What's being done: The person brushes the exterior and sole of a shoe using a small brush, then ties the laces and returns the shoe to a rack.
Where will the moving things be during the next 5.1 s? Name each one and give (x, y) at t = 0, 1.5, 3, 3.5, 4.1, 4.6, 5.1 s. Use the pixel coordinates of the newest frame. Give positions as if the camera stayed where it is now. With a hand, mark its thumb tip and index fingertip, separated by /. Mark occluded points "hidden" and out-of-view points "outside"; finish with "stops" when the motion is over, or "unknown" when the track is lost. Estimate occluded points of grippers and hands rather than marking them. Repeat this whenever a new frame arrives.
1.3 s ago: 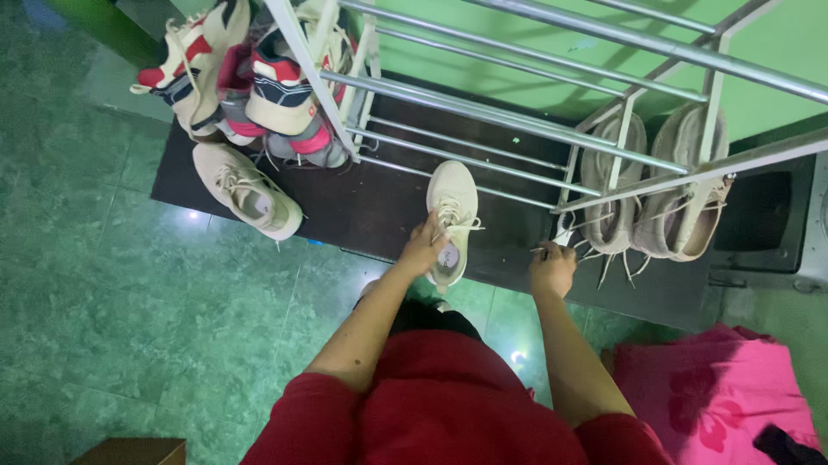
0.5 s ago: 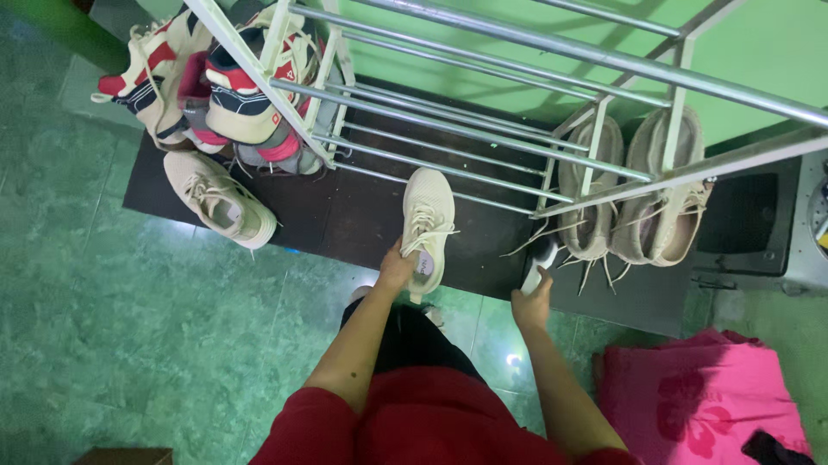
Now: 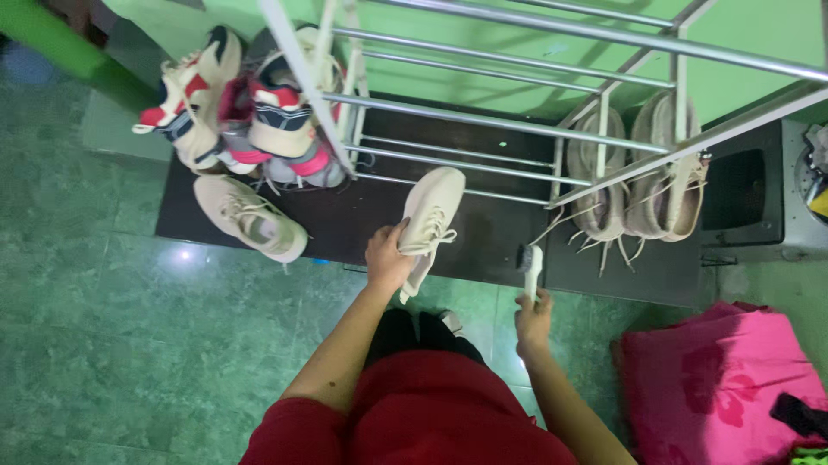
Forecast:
cream knit lace-up sneaker: (430, 227) (402, 233) (426, 239) (434, 245) (420, 244) stops
small white brush with orange dot: (532, 273) (400, 226) (446, 243) (515, 221) (438, 246) (456, 232) (484, 222)
left hand: (416, 248)/(407, 219) (371, 239)/(381, 222) (386, 242)/(395, 234) (396, 259)/(408, 235) (406, 258)/(410, 247) (398, 262)/(408, 250) (384, 255)/(394, 243)
right hand: (523, 297)/(531, 289) (422, 256)/(416, 234) (469, 275)/(466, 256) (519, 257)/(525, 235) (463, 280)/(456, 260) (475, 259)/(473, 240) (498, 252)/(497, 230)

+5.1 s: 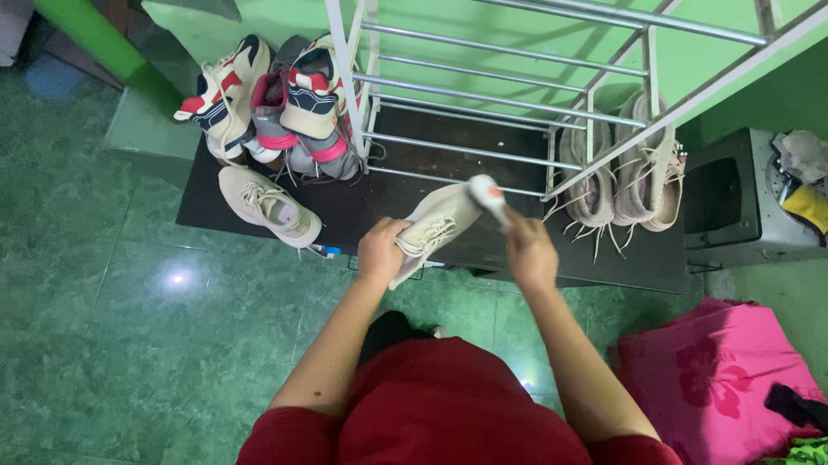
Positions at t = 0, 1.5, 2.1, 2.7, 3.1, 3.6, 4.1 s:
small white brush with orange dot: (494, 203) (462, 222) (468, 222) (427, 232) (505, 228) (496, 224) (485, 227)
left hand: (402, 235)/(411, 225) (416, 238)/(406, 236) (412, 232)/(377, 196) (403, 240)/(395, 218) (408, 245)/(408, 222) (411, 249)/(414, 225) (417, 241)/(413, 213)
right hand: (507, 230)/(506, 209) (440, 255)/(472, 226) (492, 244)/(488, 222) (445, 261)/(448, 239) (507, 254)/(512, 237) (501, 249)/(507, 233) (491, 255)/(494, 233)

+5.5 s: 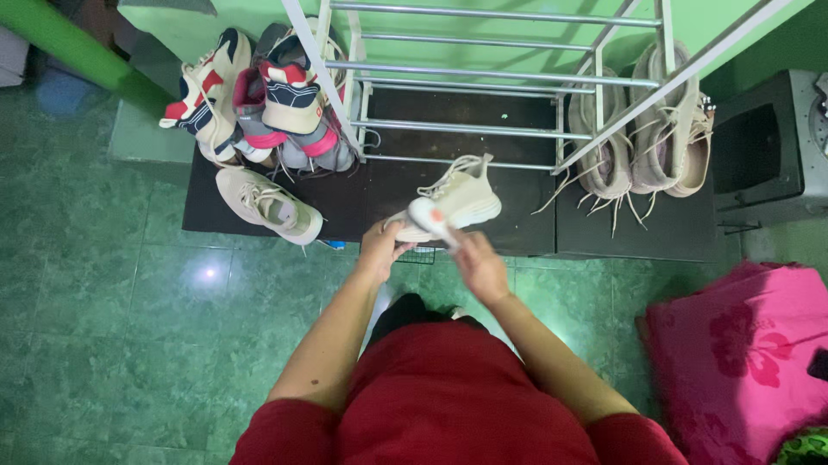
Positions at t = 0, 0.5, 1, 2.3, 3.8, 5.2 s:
cream knit lace-up sneaker: (448, 207) (445, 196) (444, 197) (442, 203) (450, 214) (413, 202)
small white brush with orange dot: (436, 222) (457, 216) (478, 201) (524, 190) (491, 197) (438, 189)
left hand: (400, 222)/(406, 220) (390, 219)/(397, 216) (388, 220)/(397, 219) (382, 223)/(391, 222) (446, 187)/(440, 183) (390, 181)/(387, 176)
right hand: (457, 255)/(453, 232) (474, 244)/(476, 224) (486, 236)/(481, 211) (525, 217)/(533, 196) (458, 232)/(491, 211) (448, 215)/(450, 193)

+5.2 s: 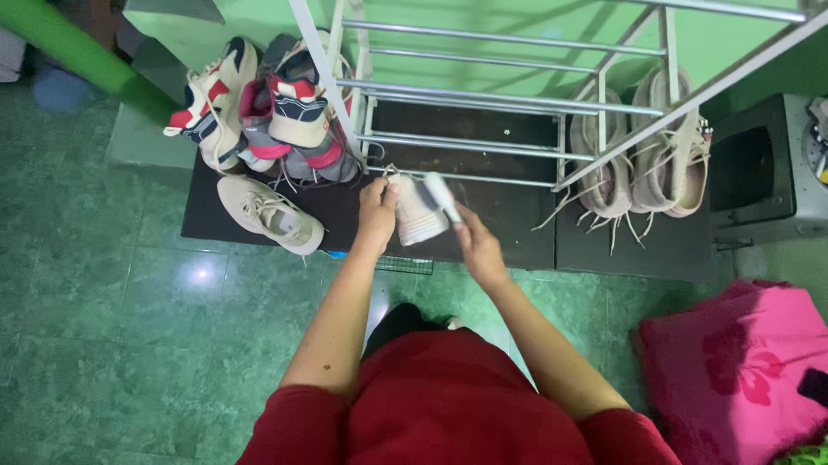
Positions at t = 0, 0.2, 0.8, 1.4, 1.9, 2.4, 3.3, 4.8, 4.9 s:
cream knit lace-up sneaker: (417, 211) (411, 205) (401, 203) (395, 201) (389, 200) (387, 202) (397, 215) (454, 219) (450, 213)
small white brush with orange dot: (444, 199) (456, 197) (418, 216) (449, 207) (432, 191) (414, 190) (446, 192) (500, 213) (496, 216)
left hand: (395, 189)/(392, 184) (384, 184)/(379, 178) (376, 181)/(373, 176) (365, 179)/(363, 174) (357, 178)/(353, 171) (355, 176)/(352, 172) (377, 193)/(377, 189) (425, 217)/(422, 219) (424, 217)/(417, 216)
right hand: (453, 225)/(456, 203) (467, 221)/(469, 206) (437, 241)/(432, 222) (458, 233)/(461, 217) (442, 215)/(446, 197) (428, 221)/(434, 200) (453, 218)/(456, 202) (466, 232)/(480, 224) (465, 240)/(479, 234)

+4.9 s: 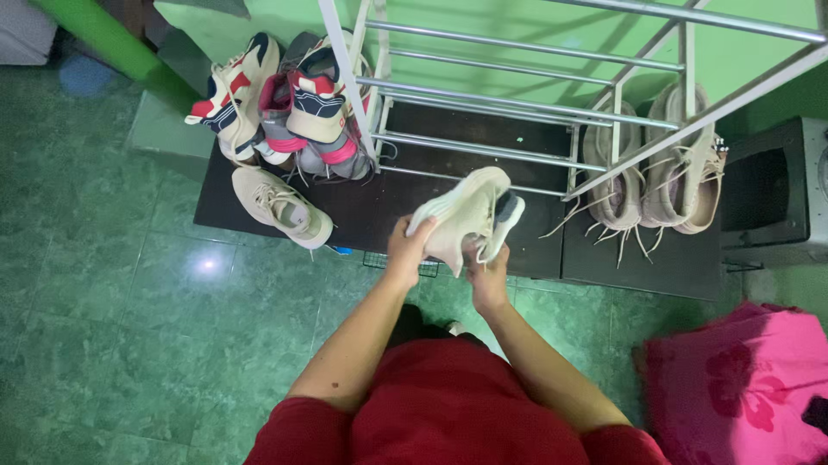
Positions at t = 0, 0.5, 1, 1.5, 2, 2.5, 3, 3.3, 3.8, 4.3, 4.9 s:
cream knit lace-up sneaker: (459, 217) (438, 205) (442, 216) (436, 218) (431, 218) (434, 224) (434, 220) (438, 225) (453, 240) (460, 243) (427, 224)
small white brush with orange dot: (505, 222) (452, 224) (459, 203) (461, 208) (495, 197) (520, 184) (529, 185) (538, 190) (537, 185) (535, 195) (441, 238)
left hand: (433, 220)/(426, 219) (415, 216)/(401, 198) (411, 221)/(404, 201) (395, 216)/(393, 209) (381, 216)/(387, 212) (387, 221)/(388, 216) (379, 222)/(390, 222) (380, 226)/(400, 228) (386, 234)/(417, 248) (428, 265)/(423, 224) (382, 211)/(375, 218)
right hand: (472, 244)/(487, 240) (467, 259)/(464, 237) (472, 243)/(469, 220) (473, 247)/(471, 223) (497, 230)/(498, 205) (521, 216)/(525, 191) (533, 219)/(539, 194) (533, 223)/(543, 201) (516, 212)/(522, 211) (522, 214)/(524, 222) (462, 264)/(463, 239)

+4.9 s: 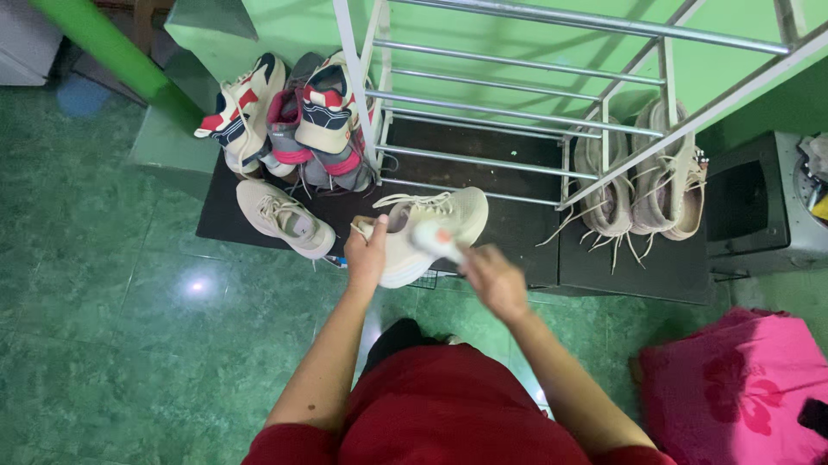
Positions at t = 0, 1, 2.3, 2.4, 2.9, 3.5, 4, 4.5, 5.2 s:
cream knit lace-up sneaker: (427, 231) (431, 235) (456, 239) (462, 231) (470, 232) (423, 238) (423, 243) (421, 238) (437, 236)
small white brush with orange dot: (441, 243) (504, 195) (534, 200) (548, 195) (559, 185) (467, 229) (463, 228) (477, 232) (469, 212)
left hand: (383, 219)/(376, 225) (392, 221)/(386, 224) (413, 229)/(407, 216) (414, 232)/(403, 205) (420, 261)/(420, 223) (417, 263)/(400, 228) (412, 272)/(400, 233) (402, 263)/(390, 228) (396, 258)/(394, 236)
right hand: (462, 268)/(462, 244) (511, 226)/(517, 205) (515, 223)/(514, 226) (525, 219)/(526, 222) (536, 212)/(543, 202) (481, 258)/(482, 238) (472, 247)/(477, 238) (481, 258)/(480, 238) (488, 240)/(486, 217)

